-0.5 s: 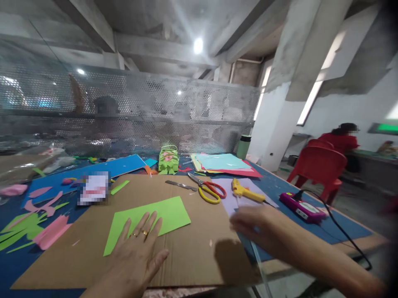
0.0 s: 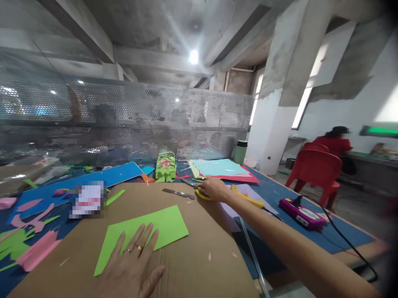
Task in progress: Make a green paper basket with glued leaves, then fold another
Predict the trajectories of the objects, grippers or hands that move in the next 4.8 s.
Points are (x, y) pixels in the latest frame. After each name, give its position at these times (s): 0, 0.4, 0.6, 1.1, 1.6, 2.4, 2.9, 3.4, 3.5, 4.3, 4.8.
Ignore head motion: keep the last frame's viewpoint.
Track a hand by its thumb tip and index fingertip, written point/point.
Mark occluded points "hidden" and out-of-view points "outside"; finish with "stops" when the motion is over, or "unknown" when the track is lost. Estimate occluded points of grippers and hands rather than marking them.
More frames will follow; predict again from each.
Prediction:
red and yellow handled scissors: (200, 190) (204, 184) (202, 184) (203, 185) (203, 186) (200, 185) (187, 178) (190, 192) (190, 195) (187, 195) (181, 192)
left hand: (159, 267)/(157, 233) (158, 269)/(158, 235) (158, 267)/(157, 234) (157, 269)/(158, 235) (158, 269)/(159, 235) (193, 193)/(194, 201) (191, 173)/(193, 173) (187, 192)/(187, 189) (186, 193)/(187, 190) (188, 192)/(185, 191) (184, 190)/(181, 191)
right hand: (200, 193)/(201, 186) (213, 185)/(212, 180) (211, 192)/(210, 187) (217, 182)/(219, 178) (212, 181)/(215, 179) (203, 188)/(204, 183) (229, 204)/(226, 209) (202, 201)/(203, 212) (205, 205)/(205, 216) (197, 217)/(205, 235) (206, 237)/(214, 249)

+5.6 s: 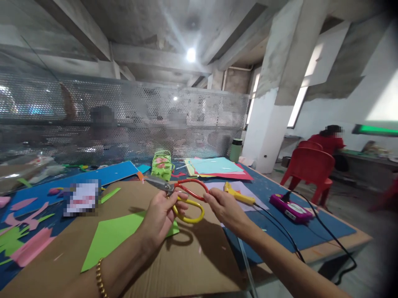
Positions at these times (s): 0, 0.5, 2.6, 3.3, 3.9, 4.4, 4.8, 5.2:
red and yellow handled scissors: (178, 194) (178, 197) (192, 182) (189, 183) (189, 183) (194, 184) (198, 184) (200, 187)
green paper basket with leaves: (161, 171) (161, 171) (161, 171) (179, 170) (186, 172) (187, 168) (159, 162) (157, 170)
left hand: (181, 192)/(179, 190) (186, 194)/(182, 194) (186, 172)/(185, 172) (156, 187)/(162, 183) (187, 176)/(186, 155) (191, 180)/(193, 172) (178, 158)/(177, 153) (149, 159)/(151, 160)
right hand: (206, 192)/(211, 203) (210, 196)/(223, 211) (259, 251)/(241, 243) (184, 170)/(186, 166) (191, 177)/(192, 173) (194, 184)/(194, 178) (199, 187)/(200, 183) (171, 175)/(171, 174)

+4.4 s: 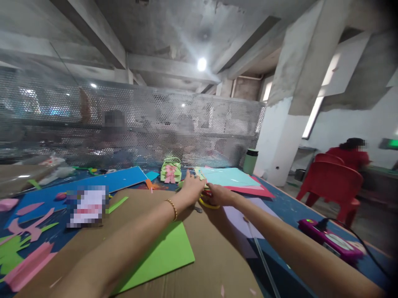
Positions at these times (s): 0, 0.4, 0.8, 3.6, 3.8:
green paper basket with leaves: (200, 180) (170, 171) (166, 179) (155, 176) (155, 176)
left hand: (203, 193)/(205, 185) (191, 169)/(189, 163) (160, 167)/(161, 168) unknown
right hand: (206, 198)/(206, 191) (213, 203)/(213, 198) (182, 187)/(182, 185) unknown

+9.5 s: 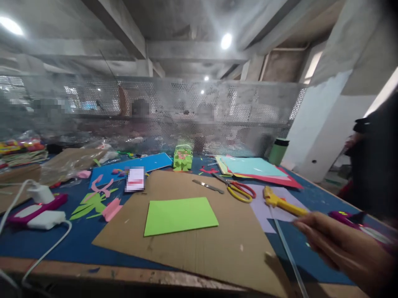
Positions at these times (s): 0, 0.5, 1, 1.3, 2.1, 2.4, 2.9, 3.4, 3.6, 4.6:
green paper sheet: (181, 215) (187, 213) (186, 214) (183, 212) (198, 223) (202, 222) (198, 222) (197, 202) (198, 213) (197, 230)

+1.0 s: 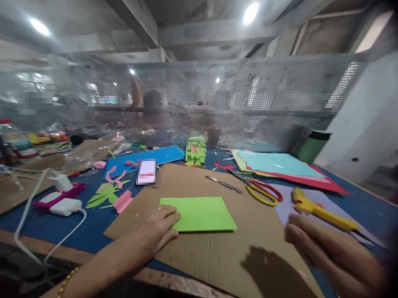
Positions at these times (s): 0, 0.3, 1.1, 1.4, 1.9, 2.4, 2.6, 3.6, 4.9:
green paper sheet: (199, 214) (195, 211) (212, 225) (217, 224) (213, 224) (212, 204) (213, 216) (212, 237) (216, 219)
left hand: (174, 229)/(182, 221) (167, 222)/(180, 224) (198, 281)/(203, 233) (200, 245)/(210, 223) (197, 180)/(197, 179) (190, 213)/(197, 208) (179, 234)/(198, 220) (174, 237)/(189, 236) (189, 217)/(180, 227)

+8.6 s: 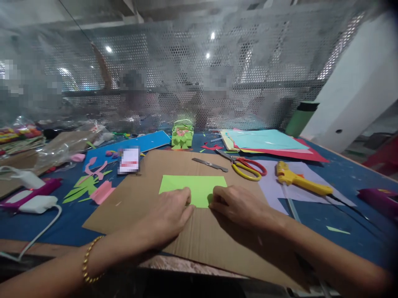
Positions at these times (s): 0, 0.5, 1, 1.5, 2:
left hand: (189, 204)/(188, 209) (190, 206)/(181, 209) (177, 207)/(169, 207) (160, 206)/(150, 206) (161, 200)/(157, 202)

